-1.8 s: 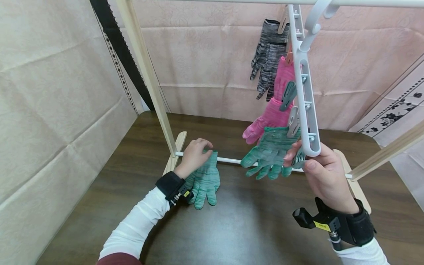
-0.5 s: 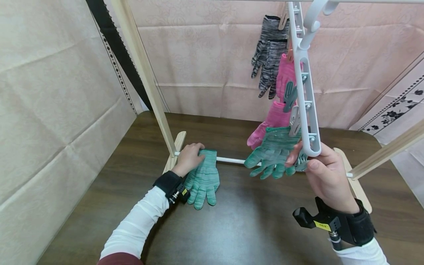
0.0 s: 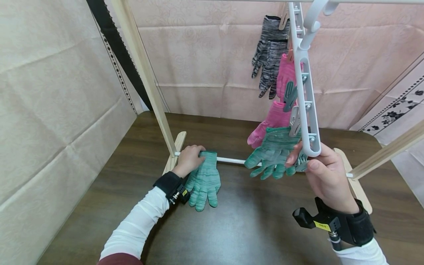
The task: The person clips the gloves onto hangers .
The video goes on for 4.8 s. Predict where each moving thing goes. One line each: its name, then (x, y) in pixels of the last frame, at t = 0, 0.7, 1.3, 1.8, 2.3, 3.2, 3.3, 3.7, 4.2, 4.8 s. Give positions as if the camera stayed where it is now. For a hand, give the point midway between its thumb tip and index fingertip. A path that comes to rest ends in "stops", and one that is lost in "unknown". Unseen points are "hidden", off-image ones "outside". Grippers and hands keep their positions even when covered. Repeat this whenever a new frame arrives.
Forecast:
green knit glove: (206, 180) (209, 182) (214, 183) (218, 186) (224, 189) (233, 191) (234, 191) (238, 190) (243, 191) (248, 193)
left hand: (204, 154) (207, 156) (214, 157) (221, 161) (227, 162) (236, 165) (238, 166) (241, 166) (247, 169) (256, 172)

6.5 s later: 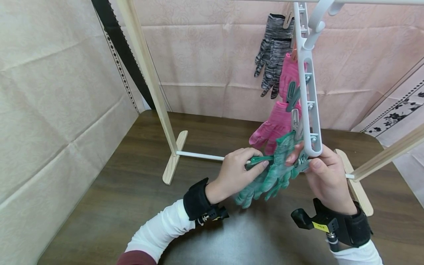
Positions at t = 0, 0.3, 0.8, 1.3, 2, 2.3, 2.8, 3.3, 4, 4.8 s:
green knit glove: (255, 185) (258, 191) (256, 196) (256, 203) (259, 219) (266, 209) (273, 193) (278, 188) (280, 184) hidden
left hand: (264, 162) (267, 168) (267, 173) (267, 183) (273, 206) (276, 194) (278, 176) (283, 170) (284, 165) unknown
right hand: (303, 152) (304, 152) (304, 152) (303, 152) (303, 152) (303, 152) (302, 152) (301, 151) (297, 147) unknown

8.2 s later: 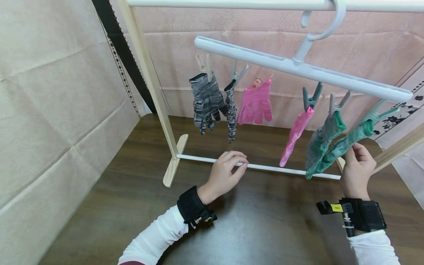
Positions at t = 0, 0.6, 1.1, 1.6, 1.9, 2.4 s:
green knit glove: (343, 147) (351, 139) (357, 133) stops
white plastic clip hanger: (298, 68) (300, 63) (302, 59) stops
left hand: (246, 164) (238, 157) (244, 161) (243, 163) (250, 167) unknown

